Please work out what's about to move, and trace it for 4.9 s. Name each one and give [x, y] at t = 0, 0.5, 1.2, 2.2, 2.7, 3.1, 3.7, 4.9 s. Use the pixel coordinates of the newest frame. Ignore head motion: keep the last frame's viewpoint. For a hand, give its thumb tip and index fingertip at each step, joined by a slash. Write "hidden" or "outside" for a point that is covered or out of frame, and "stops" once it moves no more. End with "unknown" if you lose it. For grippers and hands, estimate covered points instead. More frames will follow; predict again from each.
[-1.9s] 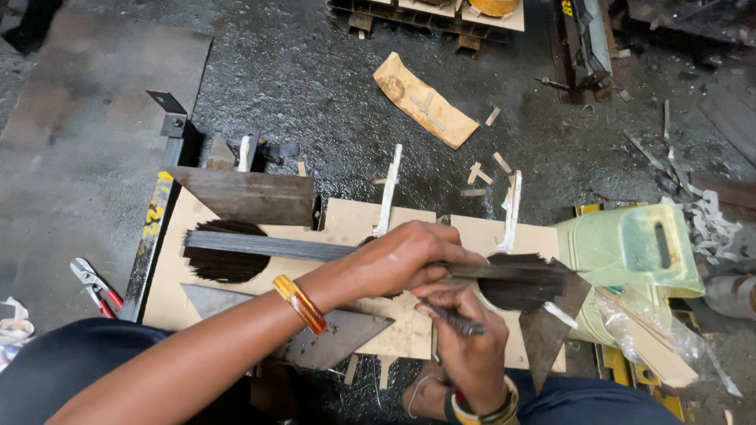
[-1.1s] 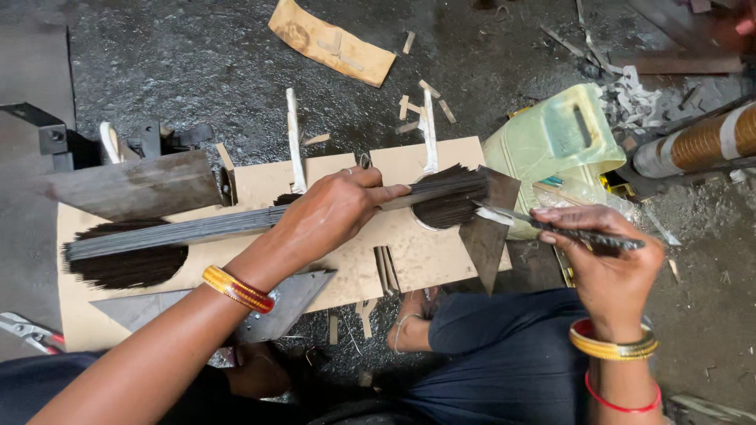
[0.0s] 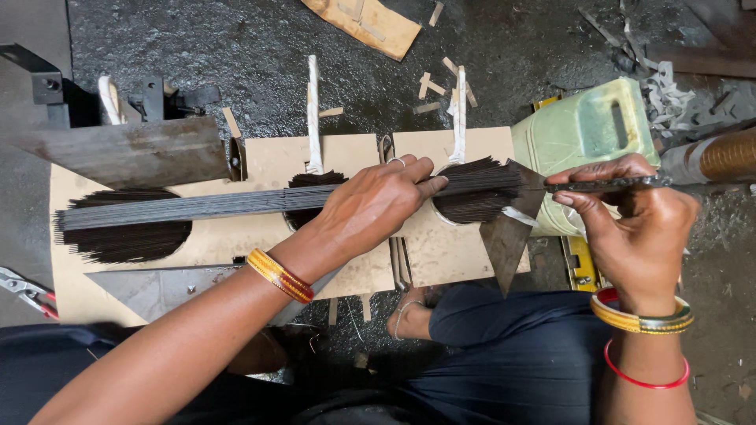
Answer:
flat steel knife with dark taped handle: [585, 185] [577, 181] [568, 175] [533, 233] [532, 232] [531, 226] [691, 283] [419, 256]
left hand: [417, 197]/[439, 177] [416, 199]/[442, 176] [419, 198]/[444, 176] [421, 203]/[445, 181] [423, 202]/[448, 179] [419, 201]/[447, 177] [419, 201]/[444, 178] [314, 220]/[320, 196]
right hand: [568, 184]/[579, 185] [560, 176]/[572, 174] [556, 175]/[570, 170] [531, 234]/[538, 234] [531, 229]/[535, 231] [533, 225]/[536, 224] [635, 257]/[644, 264] [515, 178]/[514, 180]

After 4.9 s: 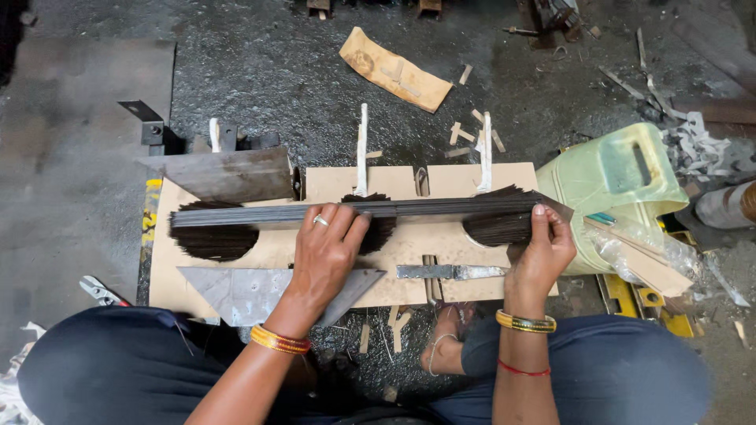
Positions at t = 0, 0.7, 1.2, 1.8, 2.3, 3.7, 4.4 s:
left hand: [359, 233]/[366, 212] [333, 243]/[351, 218] [336, 240]/[353, 218] [352, 233]/[358, 221] [385, 280]/[387, 246] [348, 275]/[347, 233] [296, 327]/[298, 256]
right hand: [540, 208]/[539, 210] [516, 216]/[532, 217] [518, 218]/[533, 218] [526, 218]/[537, 218] [544, 209]/[553, 214] [541, 230]/[559, 222] [363, 285]/[353, 261]

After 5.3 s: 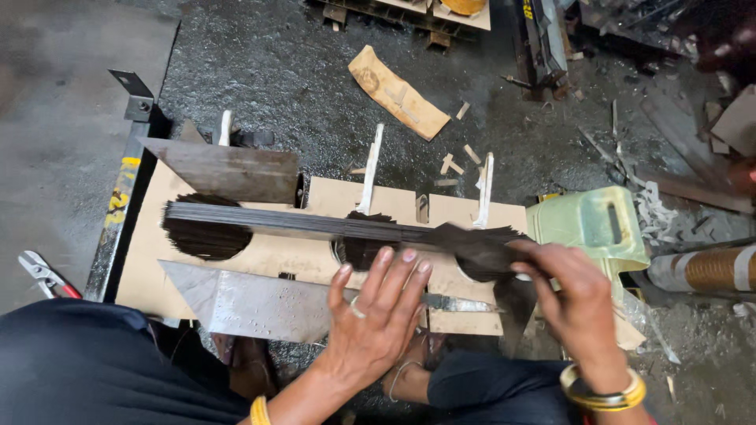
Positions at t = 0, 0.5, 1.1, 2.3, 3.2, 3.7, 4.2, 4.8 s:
trapezoid steel lamination sheet: [467, 243] [522, 244] [511, 242] hidden hidden hidden hidden hidden
left hand: [422, 300]/[423, 263] [440, 307]/[441, 250] [440, 303]/[442, 250] [393, 256]/[410, 235] [431, 249]/[426, 245] [413, 265]/[432, 238] [273, 342]/[303, 263] [273, 342]/[302, 268]
right hand: [518, 267]/[517, 248] [574, 255]/[573, 241] [576, 253]/[562, 235] [480, 253]/[477, 246] [480, 263]/[474, 248] [484, 257]/[476, 239] [371, 305]/[363, 282] [385, 303]/[368, 285]

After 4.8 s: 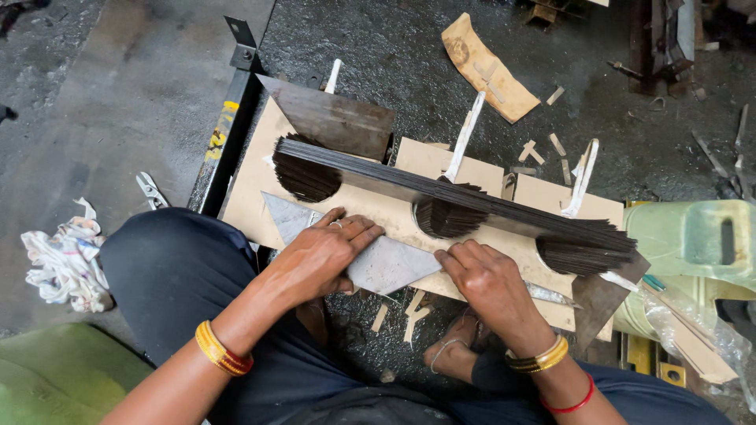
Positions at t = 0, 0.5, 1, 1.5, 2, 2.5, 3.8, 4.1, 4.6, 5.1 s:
flat steel knife with dark taped handle: [534, 290] [534, 290] [534, 290] [534, 290] [534, 290] [534, 290] [534, 290] [509, 282] [578, 259] [539, 222]
trapezoid steel lamination sheet: [354, 251] [360, 247] [350, 249] [351, 248] [351, 248] [353, 242] [360, 249] [355, 238] [379, 148] [379, 156]
left hand: [342, 289]/[380, 225] [337, 283]/[370, 210] [334, 287]/[369, 221] [334, 287]/[367, 222] [336, 290]/[370, 220] [332, 288]/[354, 203] [361, 266]/[393, 236] [354, 258]/[396, 229] [371, 163]/[398, 122] [365, 171]/[395, 137]
right hand: [456, 274]/[442, 253] [456, 264]/[461, 226] [450, 268]/[444, 257] [448, 268]/[444, 258] [454, 266]/[449, 256] [448, 228]/[437, 223] [497, 281]/[498, 259] [500, 297]/[492, 270] [565, 278]/[595, 267] [519, 255]/[531, 240]

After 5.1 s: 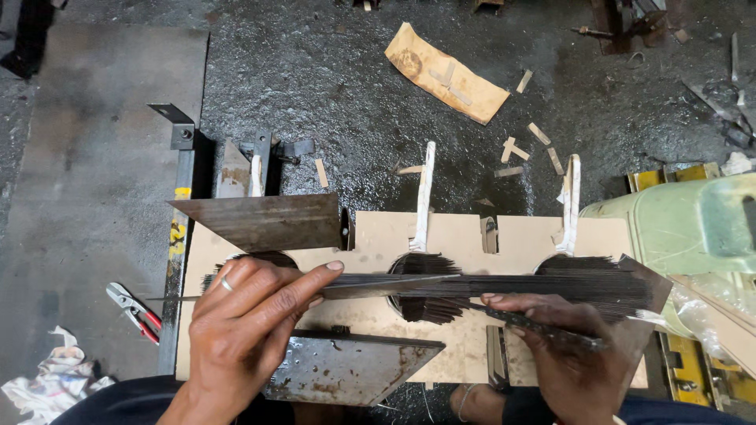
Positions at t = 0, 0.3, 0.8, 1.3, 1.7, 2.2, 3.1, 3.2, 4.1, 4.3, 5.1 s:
flat steel knife with dark taped handle: [526, 322] [462, 353] [525, 364] [452, 355] [427, 345] outside [294, 348] [296, 341] [305, 312] [271, 335] [271, 364]
left hand: [308, 297]/[328, 260] [338, 316]/[375, 277] [353, 305]/[394, 268] [376, 293]/[397, 261] [227, 285]/[232, 273] [221, 293]/[217, 282] [217, 297]/[211, 284] [215, 297]/[209, 286] [209, 300]/[207, 287] [208, 299]/[210, 288] [200, 302]/[211, 292]
right hand: [516, 327]/[525, 313] [486, 380]/[477, 359] [514, 347]/[525, 338] [460, 292]/[440, 258] [459, 305]/[418, 267] [454, 332]/[445, 291] [330, 316]/[334, 311] [327, 309]/[330, 302] [316, 304]/[320, 294] [295, 314]/[284, 303] [289, 345]/[292, 336]

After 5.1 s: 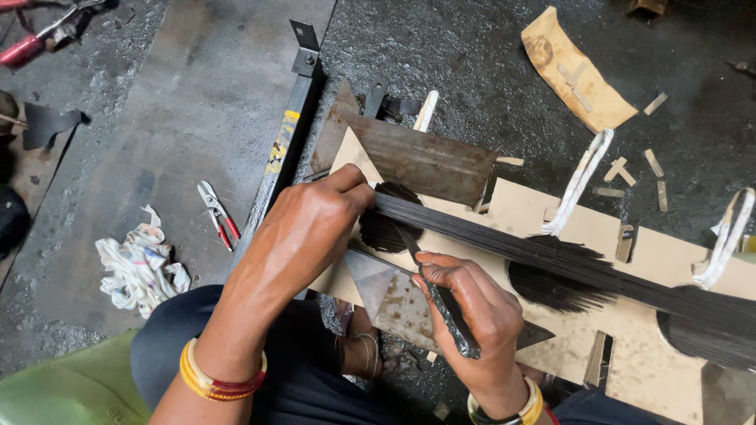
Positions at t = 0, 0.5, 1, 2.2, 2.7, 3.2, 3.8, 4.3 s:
flat steel knife with dark taped handle: [435, 289] [516, 300] [584, 352] [553, 358] stops
left hand: [349, 213]/[361, 207] [351, 198]/[370, 186] [365, 196]/[342, 185] [366, 198]/[338, 202] [364, 195]/[337, 204] [388, 201]/[364, 202] [450, 279]/[408, 214] [435, 352]/[468, 282]
right hand: [420, 281]/[433, 273] [494, 293]/[501, 289] [578, 363]/[569, 323] [597, 286]/[602, 287] [593, 288]/[595, 288] [592, 290]/[596, 279] [585, 326]/[588, 306] [522, 338]/[521, 312]

